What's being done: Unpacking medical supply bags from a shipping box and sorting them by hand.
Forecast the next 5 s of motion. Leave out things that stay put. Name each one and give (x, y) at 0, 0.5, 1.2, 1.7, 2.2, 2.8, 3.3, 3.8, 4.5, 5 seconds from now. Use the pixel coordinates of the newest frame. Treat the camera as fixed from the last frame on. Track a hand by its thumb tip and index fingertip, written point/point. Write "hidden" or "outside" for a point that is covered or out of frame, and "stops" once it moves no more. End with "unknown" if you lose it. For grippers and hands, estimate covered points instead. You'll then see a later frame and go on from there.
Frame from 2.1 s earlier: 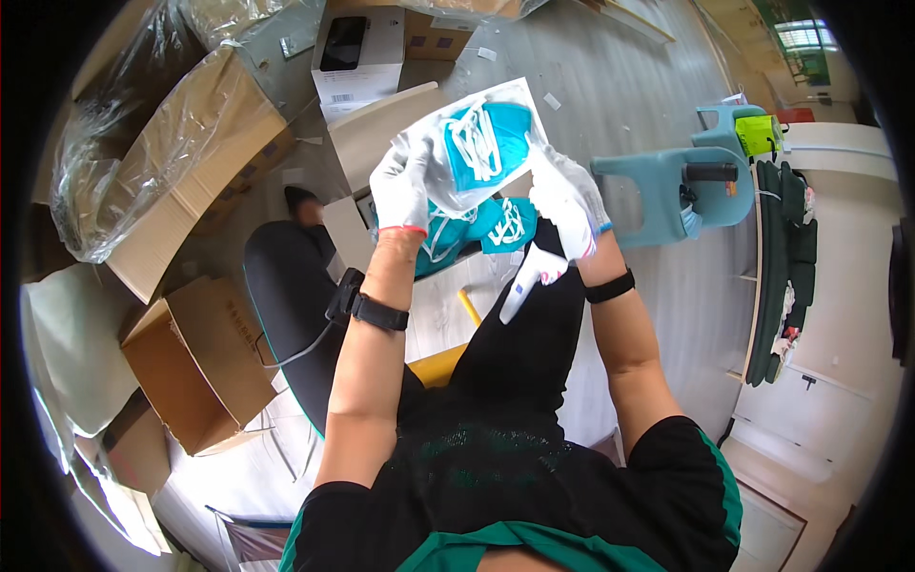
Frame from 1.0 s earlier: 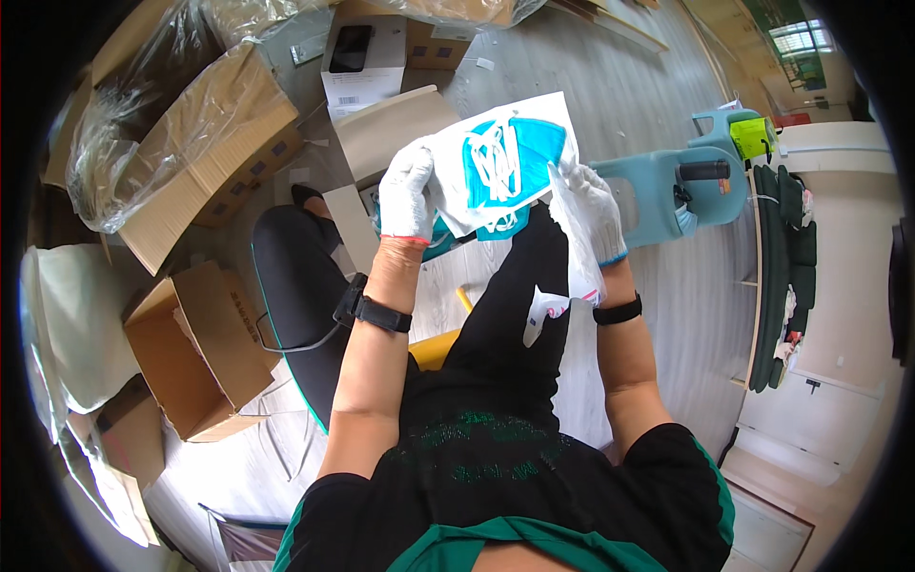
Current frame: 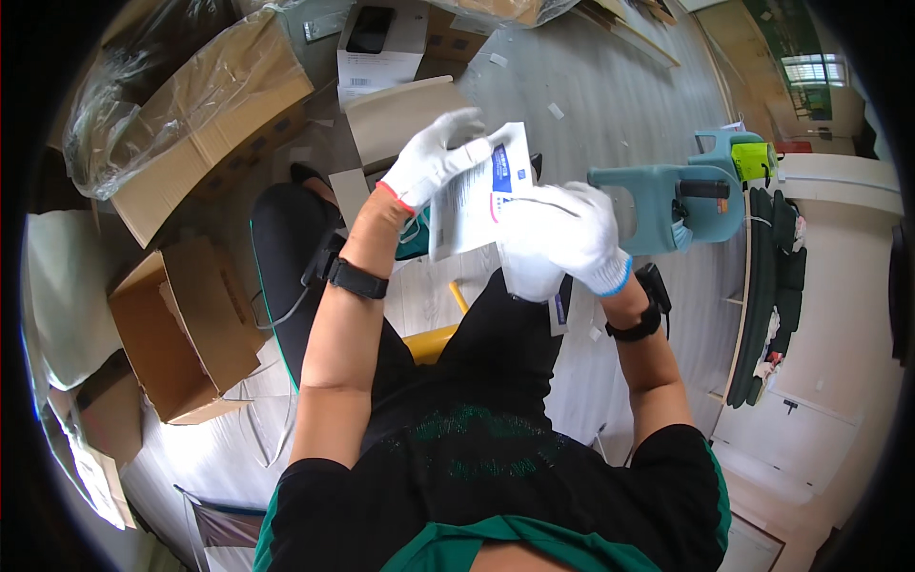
bunch of empty white wrappers: (532, 262) (557, 267) (522, 271) (483, 311) (502, 296) (530, 286) (583, 237) outside hidden hidden
white printed mask pouch: (479, 193) (478, 249) (516, 243) (461, 187) (466, 211) (446, 222) (530, 136) outside hidden hidden
teal face mask: hidden hidden hidden hidden hidden (433, 213) (420, 178) (438, 246) (441, 205) hidden
pile of teal face masks: (415, 236) (415, 236) (415, 236) (415, 236) (415, 236) (415, 236) (415, 236) (415, 236) (465, 197) (455, 201)
left hand: (495, 149)/(480, 122) (503, 211)/(493, 206) (517, 235)/(514, 234) (409, 154)/(414, 160) (446, 202)/(448, 174) (438, 210)/(448, 200) (384, 158)/(394, 151) (439, 222)/(448, 223) (430, 211)/(441, 173) (433, 234)/(445, 163)
right hand: (527, 228)/(513, 213) (515, 191)/(513, 186) (532, 179)/(526, 189) (468, 245)/(464, 227) (487, 242)/(483, 216) (495, 232)/(492, 225) (564, 167)/(558, 163) outside (508, 203)/(530, 183) (486, 211)/(501, 201)

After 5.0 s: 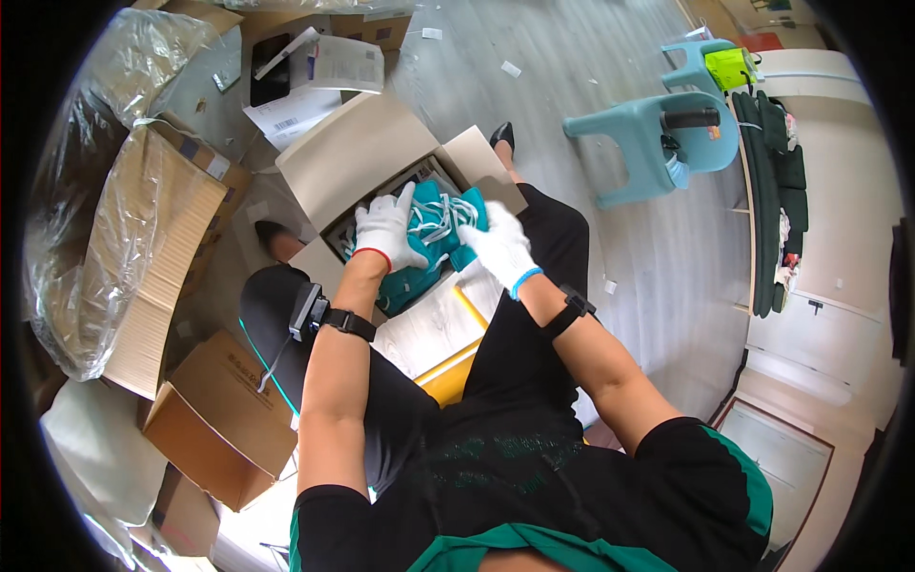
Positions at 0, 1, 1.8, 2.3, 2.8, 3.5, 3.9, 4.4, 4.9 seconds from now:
pile of teal face masks: (430, 239) (354, 262) stops
stack of white mask packets: hidden (456, 180) (453, 212) (440, 207) (429, 214) (427, 214) (431, 216) (436, 210) (447, 210)
black-handled scissors: hidden (465, 232) hidden hidden hidden hidden (504, 244) (497, 247) (543, 209)
left hand: (419, 268)/(407, 185) (425, 261)/(402, 247) (444, 254)/(438, 247) (448, 205)/(392, 207) (414, 189)/(388, 204) (377, 192)/(378, 202) (407, 186)/(391, 188) (425, 200)/(414, 187) (426, 190)/(420, 170)
right hand: (467, 226)/(480, 208) (503, 163)/(501, 156) (462, 173)/(459, 178) (451, 179)/(448, 166) (462, 205)/(461, 193) (435, 247)/(450, 226) (492, 244)/(510, 242) (490, 241)/(502, 239) (517, 199)/(530, 174)

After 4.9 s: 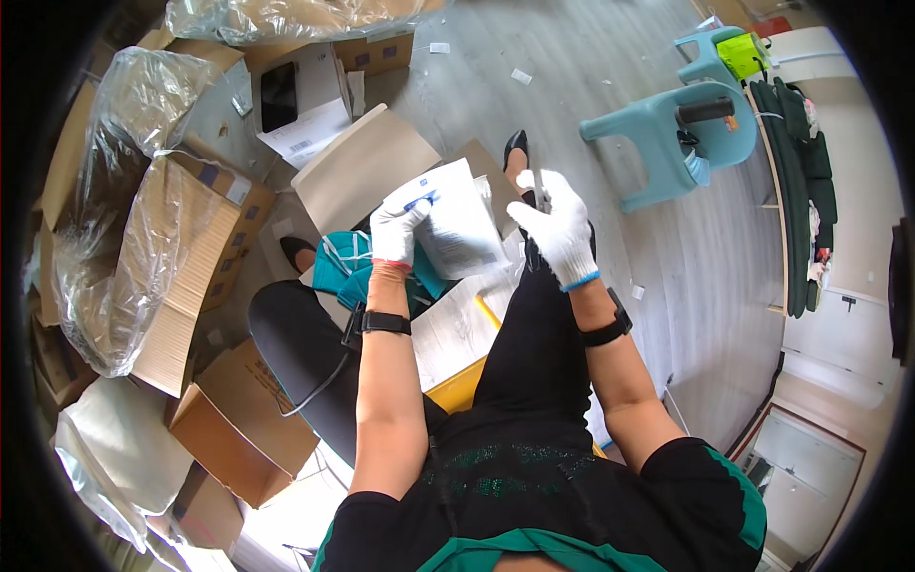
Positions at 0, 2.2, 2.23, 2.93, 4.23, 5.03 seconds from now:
stack of white mask packets: (452, 222) (422, 453) (423, 453) (401, 463) (405, 437) (409, 444)
black-handled scissors: (539, 214) (451, 386) (452, 386) (449, 415) (493, 398) (510, 444)
left hand: (430, 203)/(423, 184) (424, 447)/(400, 396) (423, 445)/(400, 396) (378, 494)/(327, 481) (418, 460)/(383, 437) (414, 473)/(383, 445)
right hand: (515, 206)/(529, 180) (435, 398)/(432, 355) (433, 396)/(428, 351) (427, 418)/(426, 395) (486, 395)/(483, 390) (548, 432)/(526, 426)

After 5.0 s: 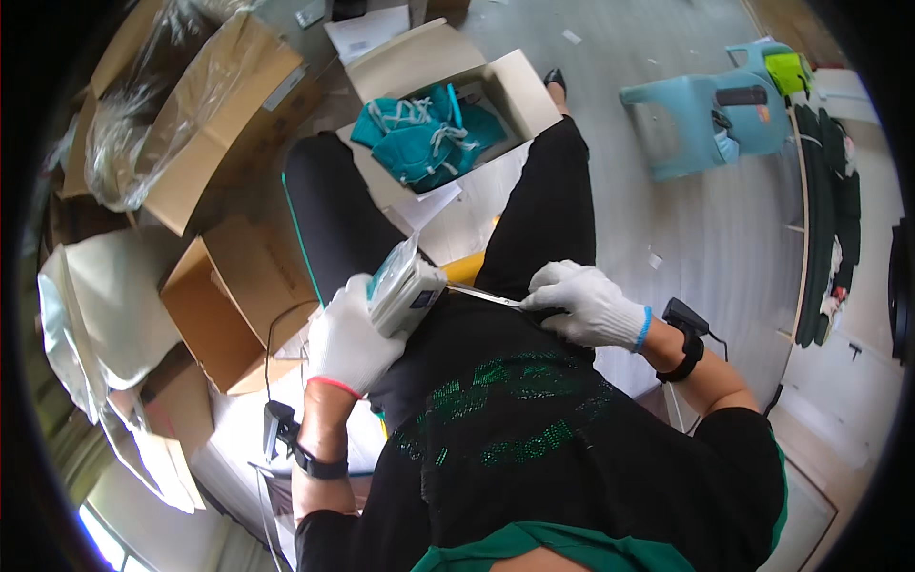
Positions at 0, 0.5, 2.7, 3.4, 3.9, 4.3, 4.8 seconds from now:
stack of white mask packets: (403, 290) (394, 296) (394, 262) (392, 259) (393, 257) (398, 260) (384, 271)
black-handled scissors: (512, 303) (507, 279) (457, 290) (462, 282) (483, 308) (468, 296) (468, 309)
left hand: (399, 326)/(375, 288) (392, 335)/(369, 291) (411, 299)/(370, 262) (413, 286)/(370, 246) (415, 281)/(367, 246) (419, 294)/(374, 251) (375, 278)/(364, 241)
right hand: (552, 320)/(530, 306) (535, 311)/(514, 282) (459, 316)/(474, 306) (459, 303)/(462, 321) (496, 357)/(518, 346) (461, 310)/(488, 312) (466, 341)/(480, 327)

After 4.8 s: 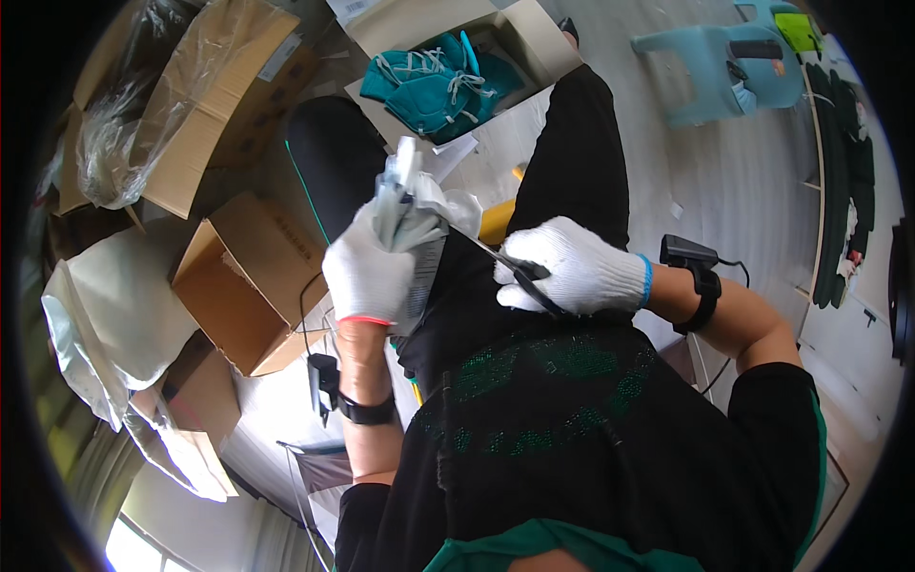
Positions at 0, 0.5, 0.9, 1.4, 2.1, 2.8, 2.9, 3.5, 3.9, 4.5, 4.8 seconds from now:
stack of white mask packets: (410, 229) (422, 211) (417, 217) (400, 225) (394, 228) (401, 248) (401, 249) (420, 251) (378, 249) (383, 227) (390, 229)
black-handled scissors: (503, 262) (489, 247) (491, 255) (592, 186) (525, 102) (499, 91) stops
left hand: (402, 237)/(386, 199) (430, 252)/(408, 200) (416, 240)/(404, 206) (406, 239)/(378, 216) (405, 240)/(379, 213) (396, 241)/(372, 174) (394, 244)/(373, 192) (399, 224)/(389, 233) (354, 218)/(358, 219) (336, 173)/(332, 183) (357, 168)/(346, 175)
right hand: (507, 295)/(519, 279) (482, 275)/(523, 266) (490, 291)/(510, 285) (584, 216)/(605, 192) (544, 122)/(547, 113) (388, 209)/(385, 187) (388, 208)/(386, 190) (369, 182)/(389, 188) (360, 184)/(362, 196) (362, 177)/(361, 178) (369, 200)/(369, 208)

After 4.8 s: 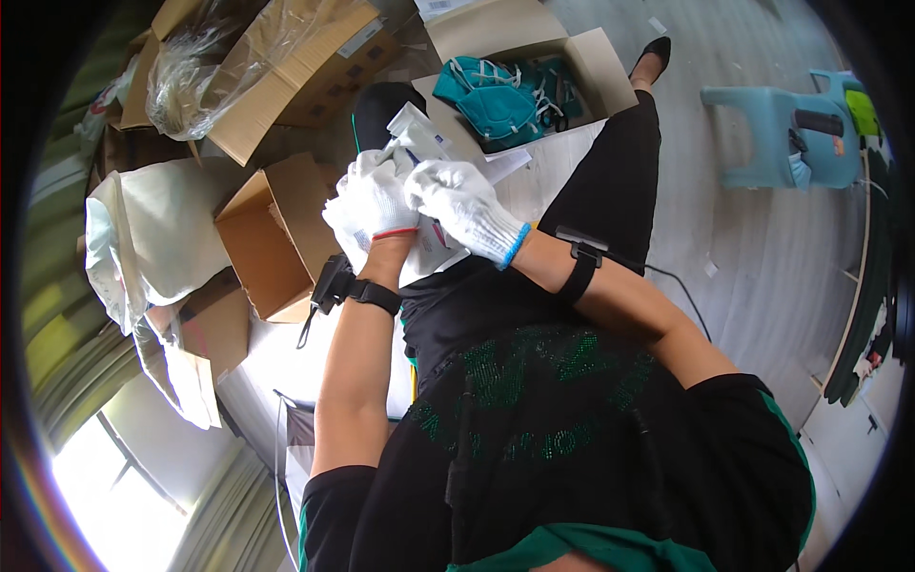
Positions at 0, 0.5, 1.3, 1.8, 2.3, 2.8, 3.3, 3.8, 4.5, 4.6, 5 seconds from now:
stack of white mask packets: (425, 219) (419, 213) (421, 223) (420, 216) (423, 224) (412, 199) (436, 236) (425, 236) (439, 247) stops
left hand: (408, 157)/(398, 161) (394, 156)/(379, 165) (391, 175)/(381, 171) (375, 171)/(375, 174) (394, 165)/(384, 179) (369, 182)/(371, 196) (421, 182)/(413, 185) (386, 208)/(387, 205) (408, 204)/(404, 199) stops
right hand: (412, 189)/(410, 196) (405, 128)/(403, 144) (391, 194)/(384, 184) (416, 133)/(409, 153) (408, 134)/(404, 152) (416, 250)/(410, 251) (423, 152)/(425, 167) (440, 170)/(431, 180) (425, 192)/(422, 180) (426, 191)/(420, 184) (419, 215)/(414, 210)

